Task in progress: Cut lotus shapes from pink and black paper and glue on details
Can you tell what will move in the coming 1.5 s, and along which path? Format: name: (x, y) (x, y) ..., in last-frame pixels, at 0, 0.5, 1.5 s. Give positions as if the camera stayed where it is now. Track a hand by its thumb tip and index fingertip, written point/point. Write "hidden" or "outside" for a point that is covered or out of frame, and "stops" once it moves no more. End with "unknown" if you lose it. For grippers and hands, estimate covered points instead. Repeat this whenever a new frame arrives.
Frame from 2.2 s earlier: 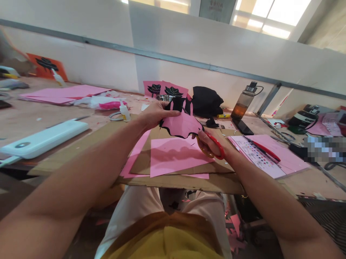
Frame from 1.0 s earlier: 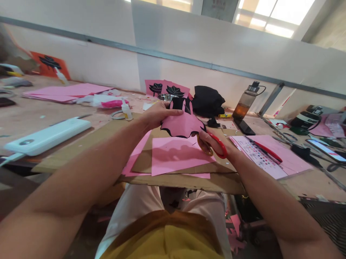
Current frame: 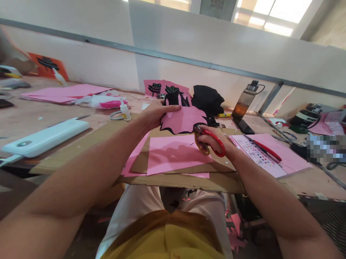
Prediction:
pink and black paper lotus cutout: (183, 118) (186, 122) (190, 120)
left hand: (185, 110)/(179, 107) (189, 114)/(182, 111) (193, 114)/(186, 111)
right hand: (197, 140)/(201, 142) (196, 139)/(204, 149) (198, 138)/(205, 140)

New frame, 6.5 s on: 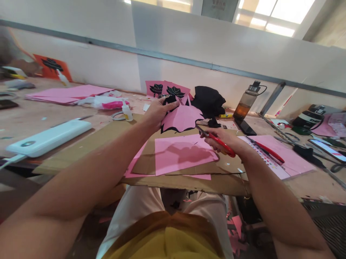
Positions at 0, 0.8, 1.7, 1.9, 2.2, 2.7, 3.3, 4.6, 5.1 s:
pink and black paper lotus cutout: (181, 117) (181, 125) (182, 128) (182, 129) (182, 130) (183, 130) (182, 130) (187, 139) (191, 132)
red-handled scissors: hidden (214, 134) (211, 136) (211, 136) (210, 136) (210, 136) (209, 136) (211, 118) (210, 114)
left hand: (184, 103)/(178, 103) (188, 113)/(185, 109) (190, 115)/(186, 112) (192, 117)/(188, 114) (193, 117)/(190, 113) (194, 116)/(192, 111) (194, 116)/(193, 110) (195, 130)/(199, 105) (192, 115)/(196, 110)

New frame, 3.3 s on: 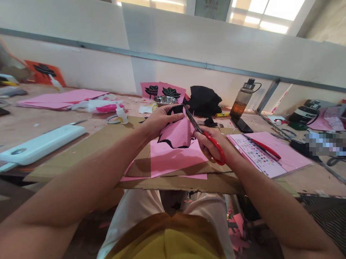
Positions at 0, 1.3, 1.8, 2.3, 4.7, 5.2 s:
pink and black paper lotus cutout: (177, 131) (182, 139) (185, 132) (191, 124) hidden (169, 114)
red-handled scissors: (204, 135) (206, 118) (204, 113) (215, 115) hidden (214, 141)
left hand: (187, 116)/(187, 110) (190, 130)/(193, 104) (186, 114)/(190, 109) (190, 119)/(185, 119) unknown
right hand: (191, 134)/(196, 141) (196, 117)/(197, 115) (195, 118)/(201, 110) (203, 114)/(212, 110) (196, 139)/(193, 132) (211, 118)/(204, 117)

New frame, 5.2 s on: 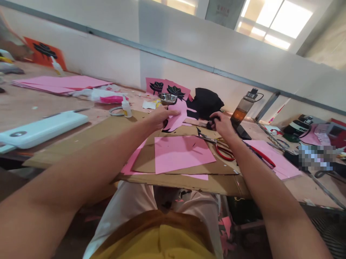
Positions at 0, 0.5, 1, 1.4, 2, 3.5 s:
pink and black paper lotus cutout: (177, 114) (180, 122) (181, 126) (177, 139) stops
black paper piece: (211, 124) (214, 122) (227, 122) (214, 130) (197, 120) (188, 122)
left hand: (183, 114)/(179, 111) (187, 123)/(183, 118) (186, 128)/(182, 122) (187, 122)/(183, 112) (192, 119)/(189, 122) (183, 113)/(184, 113)
right hand: (213, 122)/(207, 120) (214, 122)/(215, 125) (222, 123)/(227, 126) (209, 125)/(218, 129) (200, 111)/(202, 120) (203, 117)/(202, 117)

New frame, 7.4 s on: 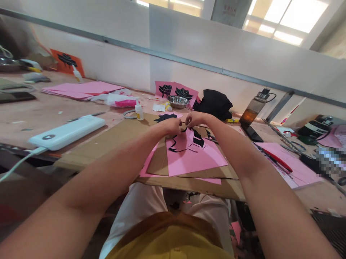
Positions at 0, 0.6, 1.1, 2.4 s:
pink and black paper lotus cutout: (184, 140) (188, 120) (186, 116) (185, 109)
red-handled scissors: (211, 137) (211, 137) (227, 146) (226, 136)
left hand: (183, 136)/(182, 128) (194, 115)/(190, 112) (188, 107)/(186, 108) (186, 101)/(184, 100)
right hand: (190, 129)/(186, 128) (211, 112)/(209, 110) (229, 151)/(227, 147) (210, 130)/(208, 132)

